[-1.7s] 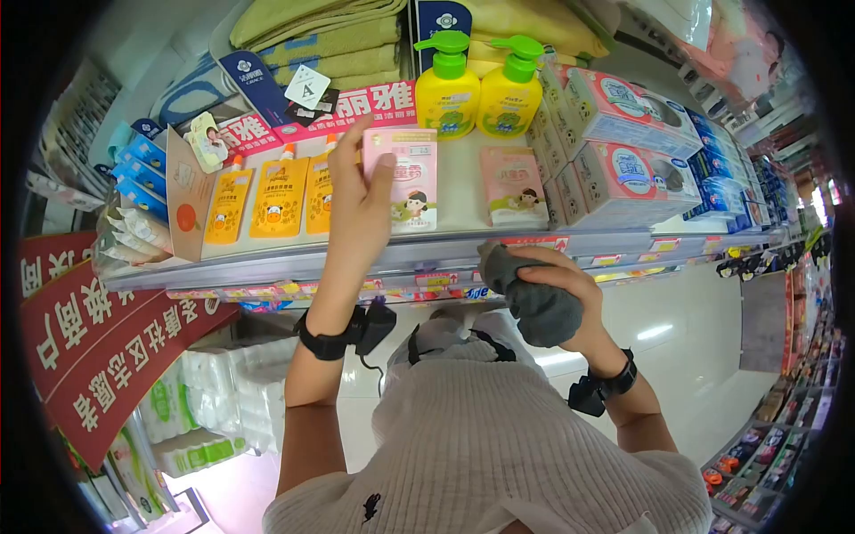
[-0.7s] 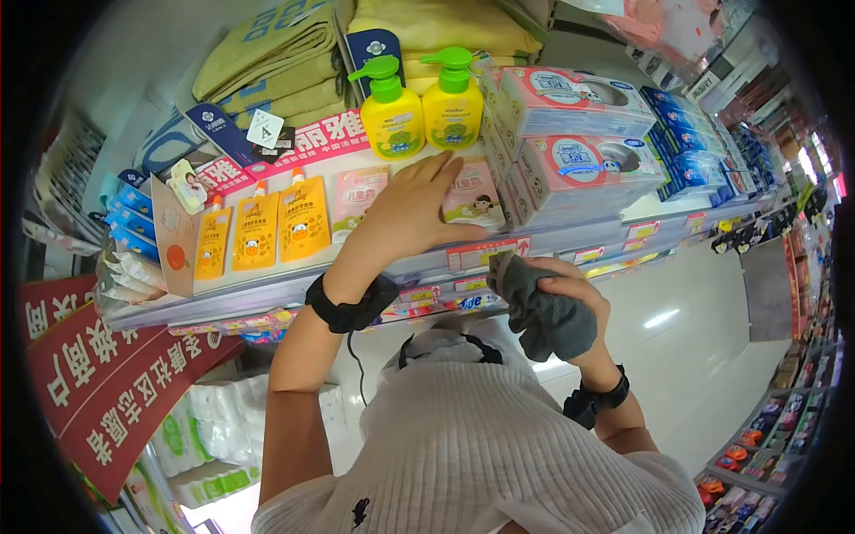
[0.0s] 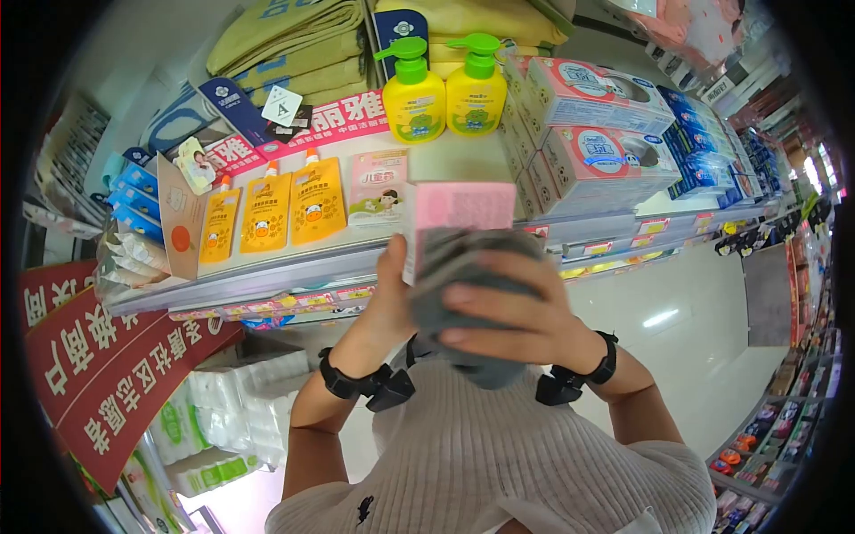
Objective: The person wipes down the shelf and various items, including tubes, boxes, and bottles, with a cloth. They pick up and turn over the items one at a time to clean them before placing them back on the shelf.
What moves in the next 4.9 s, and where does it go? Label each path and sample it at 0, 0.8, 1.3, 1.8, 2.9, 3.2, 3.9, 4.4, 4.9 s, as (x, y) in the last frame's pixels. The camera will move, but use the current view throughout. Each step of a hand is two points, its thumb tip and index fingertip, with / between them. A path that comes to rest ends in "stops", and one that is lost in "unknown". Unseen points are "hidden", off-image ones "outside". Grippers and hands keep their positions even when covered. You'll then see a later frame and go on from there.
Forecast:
dark gray cloth: (476, 302) (499, 281) (537, 284) (559, 285) (491, 266) (541, 251) (687, 233) (709, 202) (730, 211)
small pink children's cream box: (461, 220) (385, 271) (453, 185) (490, 179) stops
pink and white panda toothbrush box: (597, 93) (597, 93) (597, 93) (597, 93) (597, 93) (597, 93) (597, 93) (595, 95) (570, 168)
left hand: (384, 238)/(461, 226) (297, 296)/(365, 229) (452, 229)/(452, 156) (441, 210)/(419, 148) (443, 232)/(432, 190) (454, 244)/(446, 199) (541, 188)/(515, 108) (582, 132)/(528, 49) (569, 238)/(513, 156)
right hand: (475, 334)/(461, 324) (491, 297)/(486, 276) (519, 289)/(534, 263) (539, 289)/(556, 262) (499, 287)/(478, 270) (541, 270)/(525, 257) (690, 224)/(701, 210) (711, 192)/(714, 178) (728, 214)/(738, 201)

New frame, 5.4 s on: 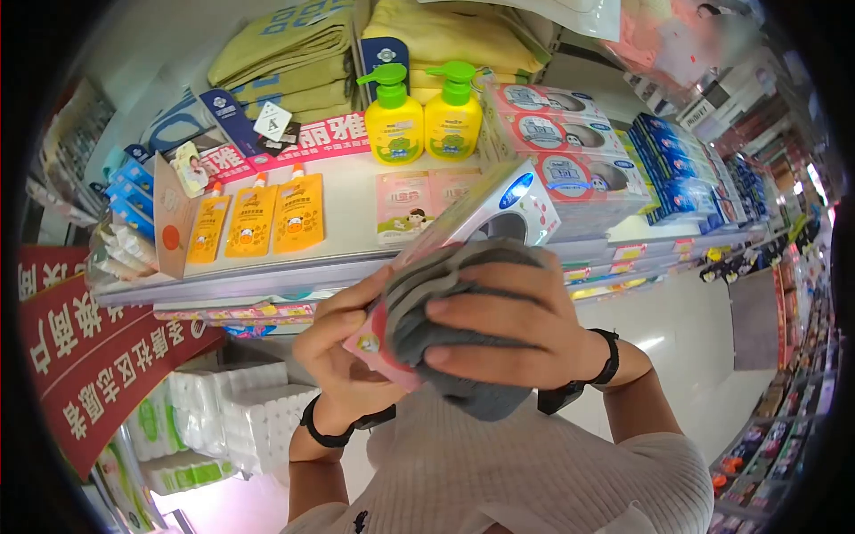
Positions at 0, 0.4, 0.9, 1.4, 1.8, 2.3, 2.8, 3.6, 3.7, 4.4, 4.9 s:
dark gray cloth: (468, 327) (595, 268) (650, 282) (647, 310) (552, 370) (494, 322) (375, 319) (457, 308) (462, 309) (600, 305) (657, 242)
pink and white panda toothbrush box: (461, 247) (451, 305) (507, 293) (590, 244) (584, 218) (336, 238) (372, 407) (267, 209) stops
left hand: (447, 351)/(359, 315) (435, 367)/(341, 329) (438, 352)/(360, 333) (537, 356)/(524, 259) (485, 350)/(437, 204) (433, 348)/(440, 318) (350, 364)/(332, 352) (237, 227)/(243, 219) (238, 222)/(245, 221) (493, 252)/(479, 178) (549, 233)/(529, 165)
right hand: (471, 354)/(442, 347) (556, 273)/(592, 227) (662, 276)/(640, 216) (639, 347)/(631, 240) (491, 379)/(531, 364) (473, 379)/(472, 308) (363, 324)/(343, 296) (479, 299)/(446, 258) (480, 300)/(450, 262) (628, 307)/(601, 249) (681, 241)/(654, 194)

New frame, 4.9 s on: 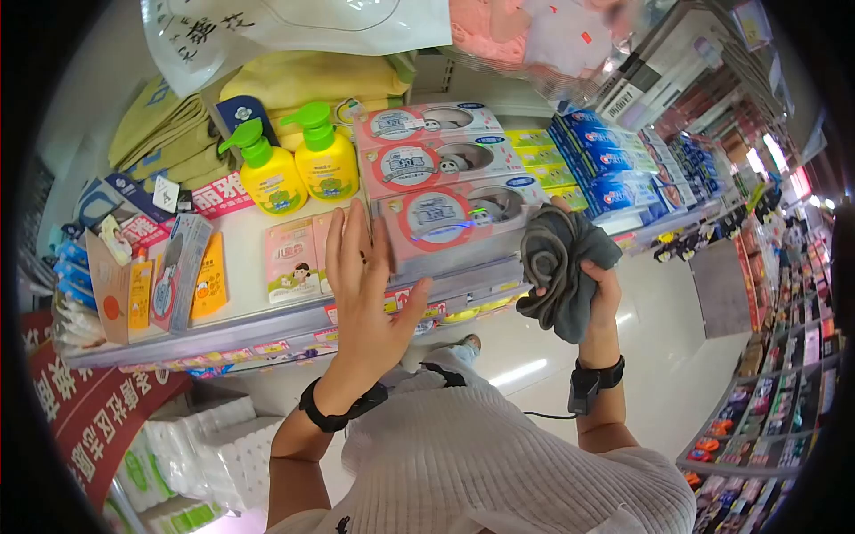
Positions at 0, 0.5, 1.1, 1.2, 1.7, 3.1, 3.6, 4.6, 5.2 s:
dark gray cloth: (564, 267) (550, 326) (312, 391) (335, 361) (437, 289) (451, 343) (428, 374) (593, 234) (579, 230)
pink and white panda toothbrush box: (461, 214) (435, 278) (338, 297) (306, 333) (300, 329) (223, 281) stops
pink and white panda toothbrush box: (438, 163) (438, 163) (438, 163) (438, 163) (438, 163) (438, 163) (438, 163) (438, 163) (448, 177)
left hand: (423, 281)/(382, 215) (394, 338)/(336, 279) (319, 395)/(244, 358) (312, 401)/(221, 365) (300, 399)/(205, 352) (232, 334)/(184, 315) (236, 318)/(197, 300) (384, 255)/(343, 191) (409, 249)/(361, 190)
right hand: (592, 266)/(561, 209) (579, 340)/(547, 219) (319, 422)/(282, 421) (340, 390)/(305, 376) (422, 314)/(437, 270) (521, 308)/(454, 298) (491, 362)/(415, 366) (614, 202)/(568, 174) (597, 209)/(545, 181)

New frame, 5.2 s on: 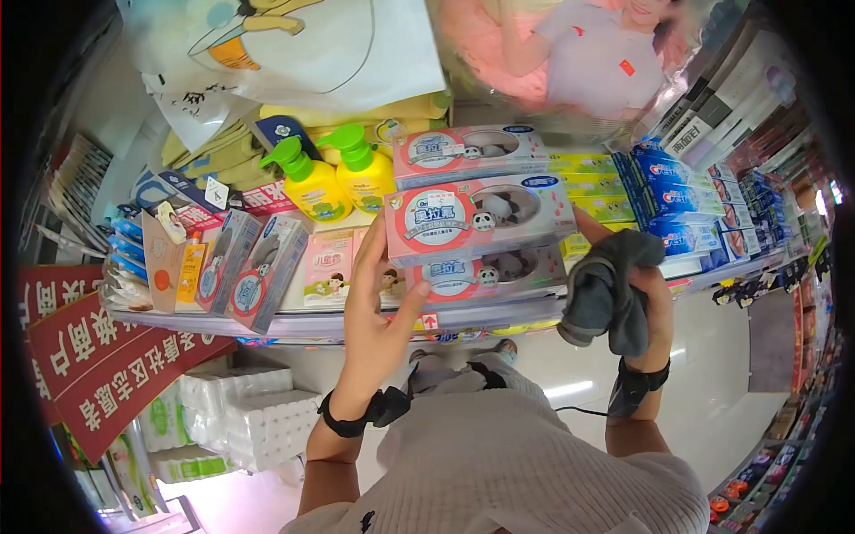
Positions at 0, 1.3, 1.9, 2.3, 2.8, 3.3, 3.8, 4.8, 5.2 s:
dark gray cloth: (612, 288) (407, 406) (451, 399) (526, 368) (466, 367) (263, 419) (254, 417) (326, 401) (357, 400)
pink and white panda toothbrush box: (478, 214) (392, 380) (380, 386) (348, 387) (264, 372) (247, 302) (244, 306) (243, 262) (243, 262)
left hand: (429, 283)/(387, 219) (386, 396)/(333, 352) (409, 404)/(351, 365) (369, 412)/(279, 387) (321, 430)/(236, 364) (277, 407)/(218, 333) (231, 401)/(208, 330) (216, 359)/(186, 332) (179, 527)/(193, 509)
right hand: (633, 270)/(587, 225) (400, 428)/(377, 409) (435, 408)/(428, 392) (505, 361)/(551, 296) (424, 354)/(438, 318) (275, 445)/(257, 442) (256, 432)/(251, 403) (345, 413)/(323, 373) (391, 418)/(357, 372)

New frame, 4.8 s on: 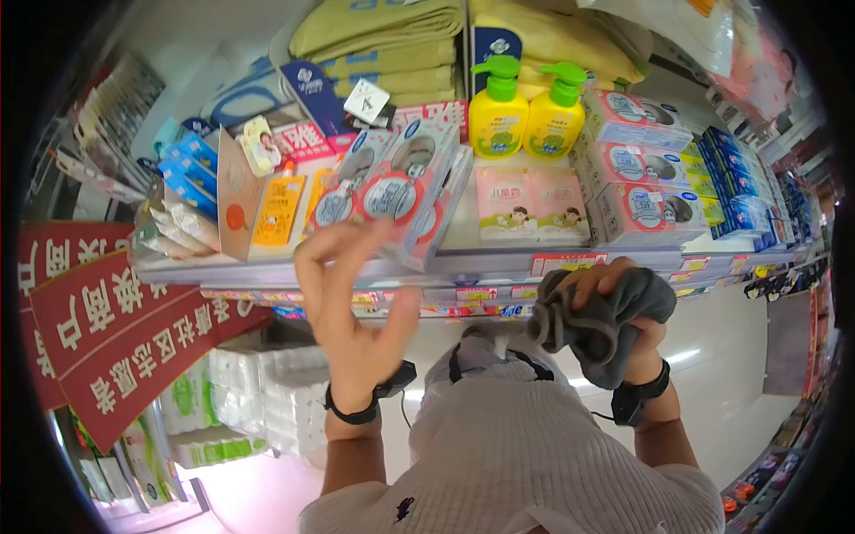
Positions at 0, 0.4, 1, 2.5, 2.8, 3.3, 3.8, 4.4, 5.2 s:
dark gray cloth: (601, 320) (612, 321) (699, 321) (717, 251) (735, 266) (700, 278) (631, 261) (638, 263) (673, 298)
pink and white panda toothbrush box: (655, 211) (655, 211) (655, 211) (662, 215) (679, 241) (669, 250) (561, 315) (306, 207) (334, 185)
left hand: (422, 289)/(382, 243) outside (736, 495)/(718, 465) (626, 249)/(618, 198) (651, 281)/(622, 208) (652, 323)/(663, 249) (545, 395)/(504, 338) (314, 264)/(260, 256) (365, 338)/(323, 299)
right hand: (637, 322)/(596, 288) (664, 323)/(633, 282) (734, 327)/(719, 286) (720, 251)/(718, 223) (733, 263)/(735, 236) (695, 300)/(696, 280) (622, 291)/(626, 275) (642, 264)/(649, 230) (664, 315)/(663, 271)

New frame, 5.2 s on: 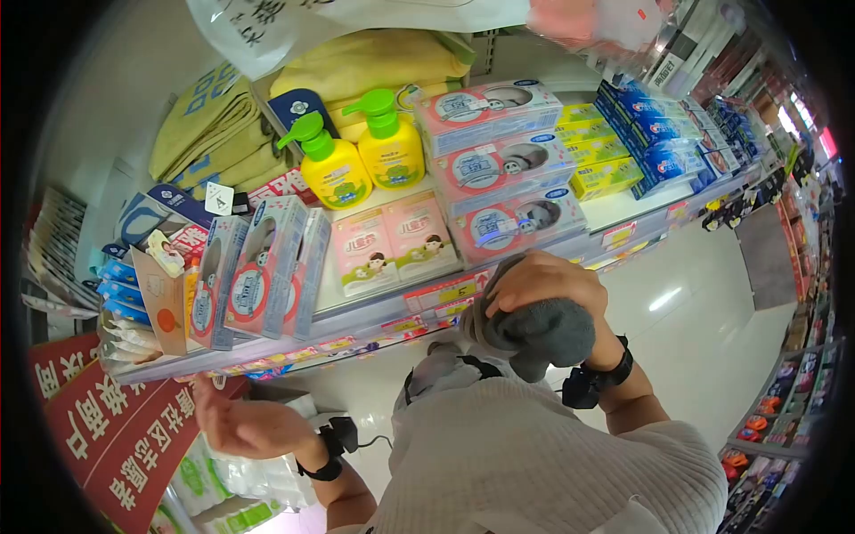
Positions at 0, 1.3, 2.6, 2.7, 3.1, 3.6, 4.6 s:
dark gray cloth: (532, 324) (637, 257) (564, 245) (601, 247) (543, 276) (393, 391) (426, 380)
pink and white panda toothbrush box: (488, 111) (501, 201) (412, 359) (431, 344) (415, 304) (319, 272) (241, 264)
left hand: (239, 422)/(210, 396) (492, 271)/(411, 218) (397, 423)/(322, 395) (393, 401)/(326, 377) (401, 389)/(326, 337) (327, 410)/(366, 319) (244, 313)/(194, 296)
right hand: (527, 344)/(509, 299) (643, 240)/(603, 173) (601, 268)/(562, 196) (629, 284)/(581, 212) (585, 289)/(499, 216) (394, 409)/(357, 415) (428, 395)/(412, 353)

